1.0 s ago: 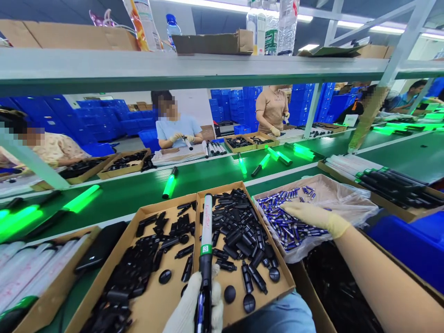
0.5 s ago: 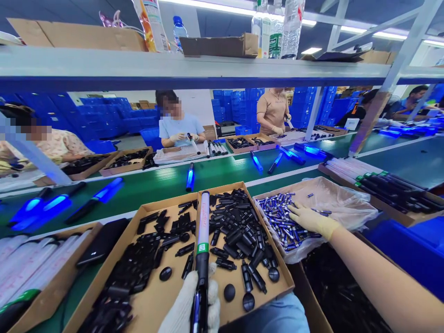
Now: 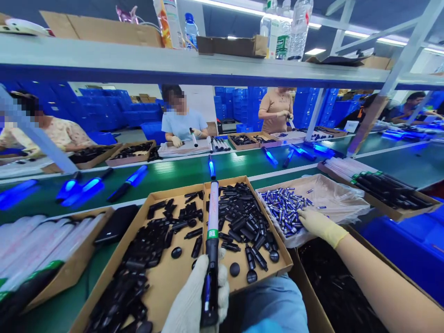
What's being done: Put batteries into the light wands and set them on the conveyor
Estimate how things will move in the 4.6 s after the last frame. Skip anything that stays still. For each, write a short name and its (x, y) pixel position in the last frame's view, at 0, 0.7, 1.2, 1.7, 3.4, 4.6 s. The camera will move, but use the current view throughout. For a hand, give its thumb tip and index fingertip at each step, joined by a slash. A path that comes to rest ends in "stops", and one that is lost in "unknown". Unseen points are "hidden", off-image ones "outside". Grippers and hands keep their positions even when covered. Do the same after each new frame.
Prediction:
light wand with black handle: hidden (208, 260) (213, 254) hidden (145, 285) (190, 253)
blue battery: hidden hidden (202, 316) (200, 305) outside hidden

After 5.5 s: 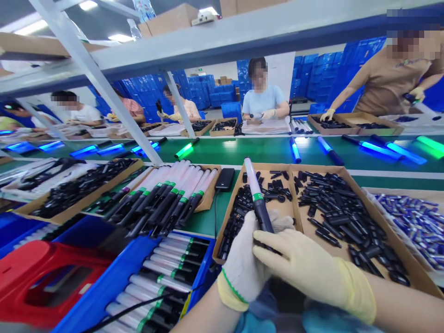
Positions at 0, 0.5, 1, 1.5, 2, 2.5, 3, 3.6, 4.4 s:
light wand with black handle: (259, 205) (296, 155) (304, 149) (304, 149) (304, 149) hidden hidden hidden hidden
light wand with black handle: hidden hidden hidden (284, 203) (368, 240) (339, 236) (311, 232) (325, 233) (348, 248)
blue battery: hidden hidden hidden hidden hidden (367, 299) (334, 284) (327, 273) hidden
left hand: (256, 211)/(281, 215) (200, 224)/(211, 219) (190, 212)/(189, 206) (282, 226)/(278, 227) (365, 260)/(371, 278) (335, 248)/(344, 251) (314, 237)/(325, 241) (327, 244)/(335, 247) (330, 248)/(332, 244)
right hand: (270, 250)/(256, 244) (290, 163)/(288, 167) unknown

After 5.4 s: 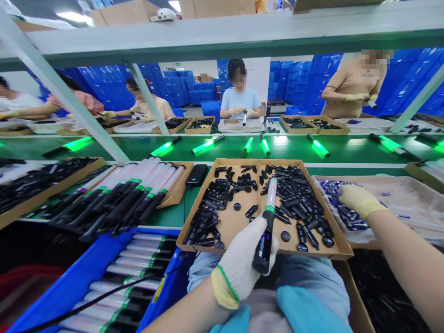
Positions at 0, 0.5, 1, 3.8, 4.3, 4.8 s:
light wand with black handle: (268, 218) (251, 216) (236, 214) hidden (239, 153) hidden
right hand: (333, 194)/(336, 195) (247, 252)/(238, 262) (275, 223)/(266, 218) unknown

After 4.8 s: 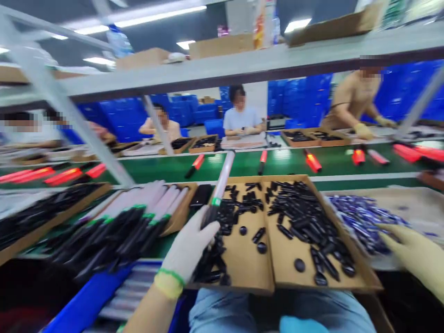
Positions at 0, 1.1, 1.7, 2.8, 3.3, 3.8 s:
light wand with black handle: (215, 204) (280, 232) (262, 226) (300, 241) (304, 245) (308, 249)
blue battery: hidden (296, 274) (277, 265) (299, 286) hidden hidden
blue battery: hidden hidden hidden hidden (339, 293) (310, 281)
left hand: (217, 223)/(215, 214) (276, 240)/(292, 247) (262, 237)/(270, 235) (293, 245)/(310, 254) unknown
right hand: (385, 229)/(382, 234) (305, 279)/(295, 281) (288, 275)/(278, 272) (374, 225)/(374, 228) (350, 279)/(336, 273) (342, 306)/(310, 291)

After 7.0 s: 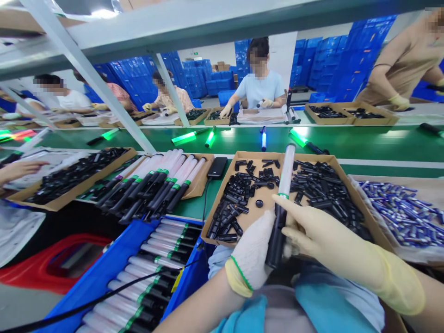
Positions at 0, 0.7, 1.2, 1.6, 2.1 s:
light wand with black handle: (282, 205) (266, 200) (256, 196) (250, 195) (250, 203)
black battery cover: (276, 242) (277, 244) (275, 232) (281, 242) (281, 242)
right hand: (288, 225)/(268, 197) (285, 232)/(283, 231) (281, 224)/(274, 224) (277, 206)/(276, 210) (276, 207)/(274, 209)

